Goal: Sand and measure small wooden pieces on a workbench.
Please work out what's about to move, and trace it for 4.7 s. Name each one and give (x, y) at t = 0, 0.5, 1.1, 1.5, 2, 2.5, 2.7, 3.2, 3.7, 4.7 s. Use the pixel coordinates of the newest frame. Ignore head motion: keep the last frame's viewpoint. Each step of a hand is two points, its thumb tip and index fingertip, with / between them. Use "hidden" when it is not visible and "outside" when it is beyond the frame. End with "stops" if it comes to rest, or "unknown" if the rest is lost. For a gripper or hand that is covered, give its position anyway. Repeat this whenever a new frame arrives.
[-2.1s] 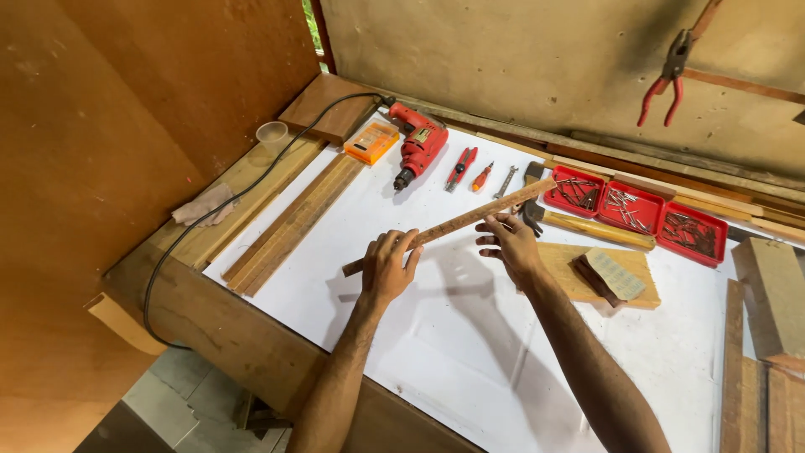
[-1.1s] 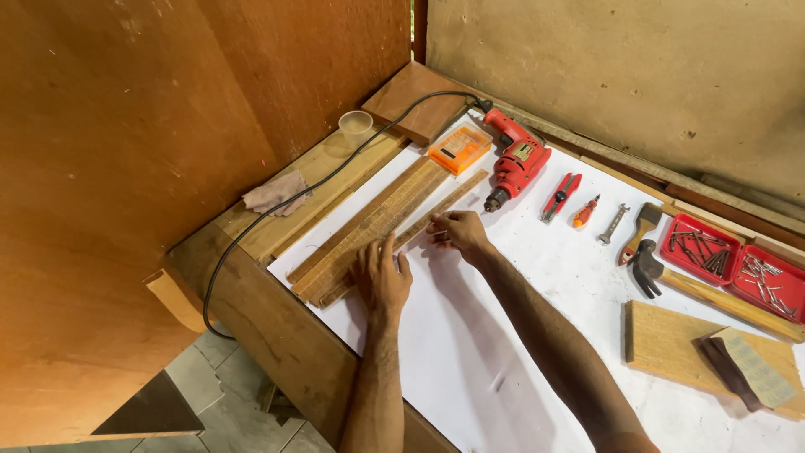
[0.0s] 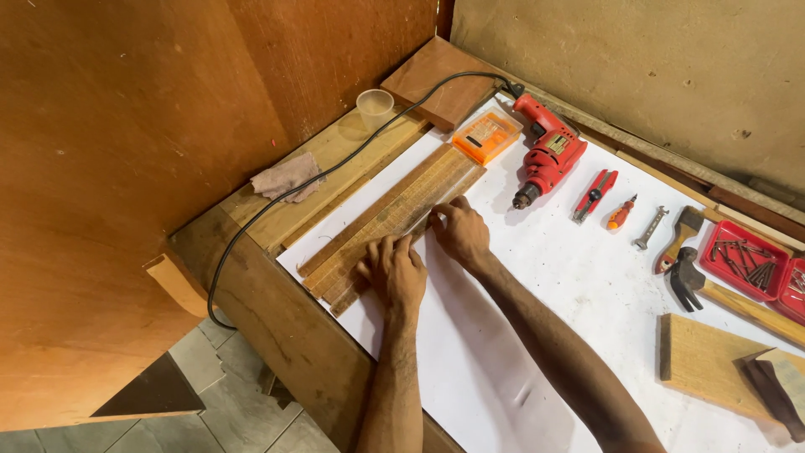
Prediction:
thin wooden strip: (413, 234) (411, 235) (410, 236) (411, 235) (412, 234) (407, 257) stops
left hand: (413, 250)/(408, 240) (410, 252)/(406, 242) (407, 247)/(384, 224) (395, 248)/(368, 226) (405, 243)/(380, 223) (449, 260)/(440, 238) (482, 288)/(478, 265) (678, 428)/(694, 406) outside outside
right hand: (432, 219)/(431, 210) (430, 219)/(429, 211) (427, 222)/(430, 212) (428, 221)/(431, 203) (433, 220)/(435, 200) (488, 253)/(484, 227) (529, 290)/(526, 261) (692, 410)/(692, 378) outside outside

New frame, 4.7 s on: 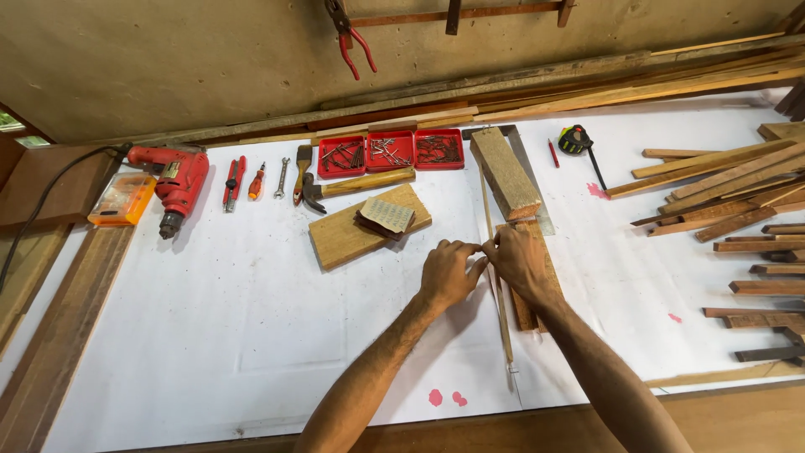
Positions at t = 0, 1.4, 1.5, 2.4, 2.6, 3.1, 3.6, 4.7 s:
thin wooden strip: (496, 267) (336, 231) (336, 236) (382, 247) (379, 249) (382, 247) (381, 245) (346, 271)
folded sandpaper: (385, 218) (384, 225) (393, 232) (411, 233) (392, 236) (438, 222) (428, 222) (401, 216)
left hand: (484, 262)/(479, 250) (318, 240)/(314, 219) (318, 246)/(316, 225) (363, 248)/(364, 241) (363, 248)/(361, 242) (363, 248)/(367, 239) (364, 247)/(367, 238) (362, 249)/(360, 242)
right hand: (489, 240)/(501, 250) (369, 247)/(384, 210) (378, 256)/(392, 219) (407, 249)/(394, 236) (389, 251)/(374, 239) (439, 239)/(424, 228) (420, 242)/(410, 227) (382, 231)/(384, 221)

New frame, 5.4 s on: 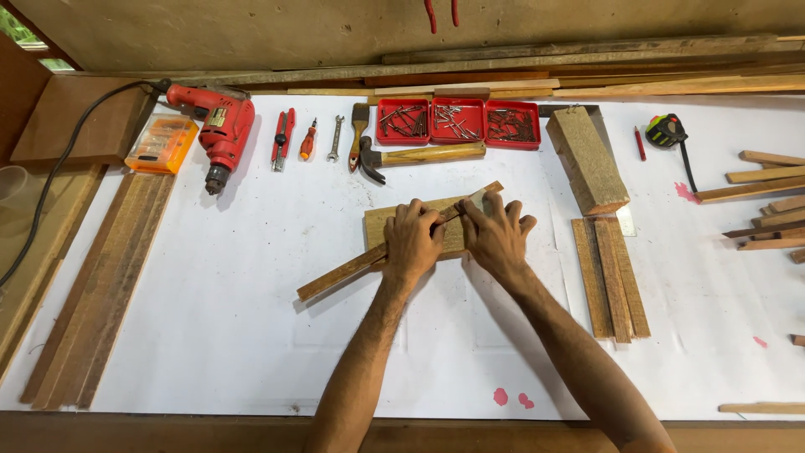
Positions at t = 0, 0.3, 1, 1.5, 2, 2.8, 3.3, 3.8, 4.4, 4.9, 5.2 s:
thin wooden strip: (405, 239) (406, 236) (404, 241) (411, 238) (442, 225) (432, 226) (425, 229) (429, 226) (426, 227) (438, 228) (426, 227)
folded sandpaper: (475, 208) (496, 186) (471, 209) (507, 179) (522, 209) (460, 219) (432, 214) (468, 224) (422, 213) (478, 224) (440, 216)
left hand: (445, 230)/(440, 224) (444, 231)/(439, 227) (442, 232)/(437, 224) (444, 228)/(437, 216) (476, 240)/(477, 226) (422, 225)/(418, 224) (418, 226)/(414, 225) (419, 224)/(415, 224) (401, 216)/(400, 200) stops
right hand: (466, 220)/(467, 207) (485, 198)/(483, 188) (461, 224)/(461, 213) (501, 186)/(500, 179) (524, 221)/(517, 206) (464, 241)/(451, 229) (432, 240)/(422, 225) (478, 242)/(461, 239) (426, 238)/(412, 224) (491, 239)/(473, 238) (448, 242)/(437, 233)

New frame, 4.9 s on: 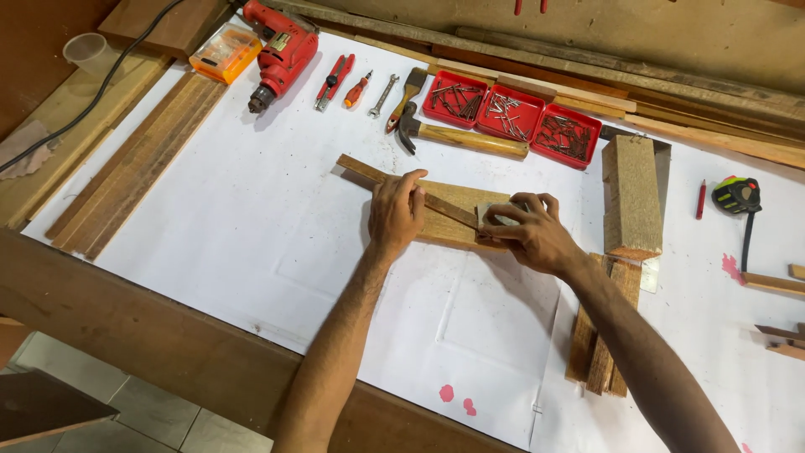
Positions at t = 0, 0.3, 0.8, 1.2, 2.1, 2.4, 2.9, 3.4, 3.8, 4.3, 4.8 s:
folded sandpaper: (491, 221) (455, 199) (460, 204) (489, 223) (494, 219) (541, 240) (526, 224) (557, 237) (527, 224) (541, 230) (594, 256)
left hand: (421, 188)/(424, 171) (419, 187)/(424, 171) (421, 188)/(425, 179) (424, 190)/(429, 183) (454, 208)/(441, 194) (464, 214)/(449, 198) (464, 210)/(447, 196) (464, 209)/(447, 194) (464, 208)/(448, 196) (462, 207)/(445, 193) (503, 239)/(504, 223)
right hand: (498, 241)/(480, 233) (453, 228)/(445, 215) (457, 229)/(451, 213) (498, 246)/(481, 233) (494, 243)/(483, 229) (546, 264)/(530, 249) (527, 247)/(516, 231) (557, 263)/(546, 243) (521, 247)/(512, 233) (535, 255)/(529, 236) (589, 271)/(581, 259)

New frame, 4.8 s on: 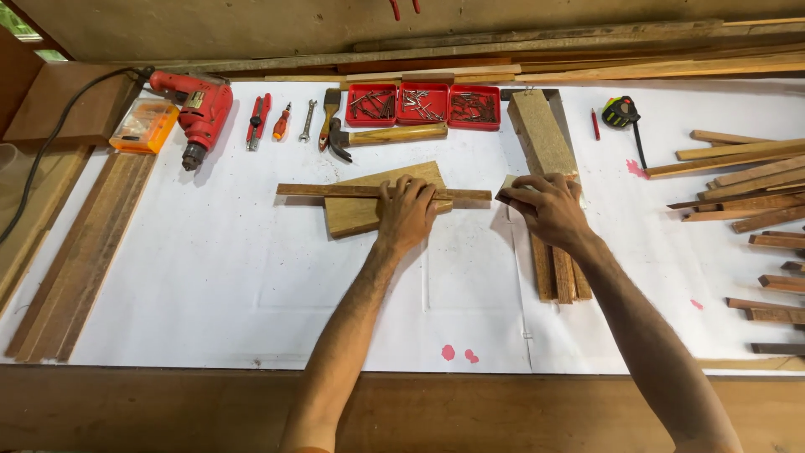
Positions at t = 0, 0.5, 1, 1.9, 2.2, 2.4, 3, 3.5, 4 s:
thin wooden strip: (384, 193) (410, 211) (381, 221) (400, 200) (406, 194) stops
folded sandpaper: (511, 191) (490, 209) (427, 226) (422, 174) (433, 151) (430, 159) (436, 148) (423, 170) (427, 156)
left hand: (437, 205)/(433, 192) (437, 235)/(445, 232) (402, 248)/(378, 230) (389, 221)/(398, 196) (396, 220)/(405, 198) (398, 221)/(404, 205) (397, 216)/(404, 200) (395, 227)/(406, 205) (399, 225)/(405, 191)
right hand: (512, 205)/(503, 198) (494, 219)/(491, 208) (432, 234)/(427, 223) (417, 192)/(415, 180) (429, 164)/(430, 156) (427, 166)/(429, 159) (433, 158)/(431, 154) (420, 176)/(421, 172) (422, 164)/(423, 160)

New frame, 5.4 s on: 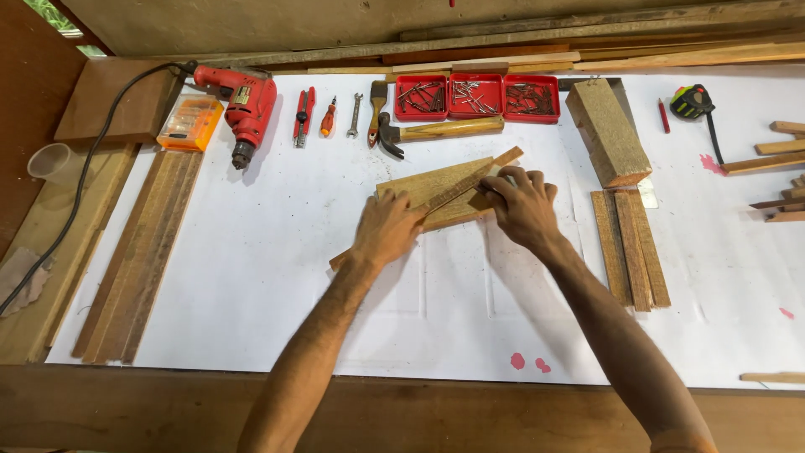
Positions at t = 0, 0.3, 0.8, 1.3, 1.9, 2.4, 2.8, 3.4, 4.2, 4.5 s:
folded sandpaper: (487, 189) (468, 186) (504, 144) (480, 181) (512, 143) (476, 177) (503, 145) (507, 154) (515, 147) (499, 171)
left hand: (419, 230)/(426, 210) (466, 227)/(457, 194) (479, 230)/(460, 194) (471, 240)/(460, 192) (470, 245)/(463, 187) (463, 249)/(463, 198) stops
right hand: (489, 197)/(485, 184) (465, 195)/(465, 184) (502, 152)/(502, 146) (480, 191)/(483, 180) (507, 151)/(510, 148) (474, 182)/(475, 175) (497, 153)/(500, 146) (500, 164)/(503, 156) (511, 155)/(513, 151) (494, 180)/(497, 173)

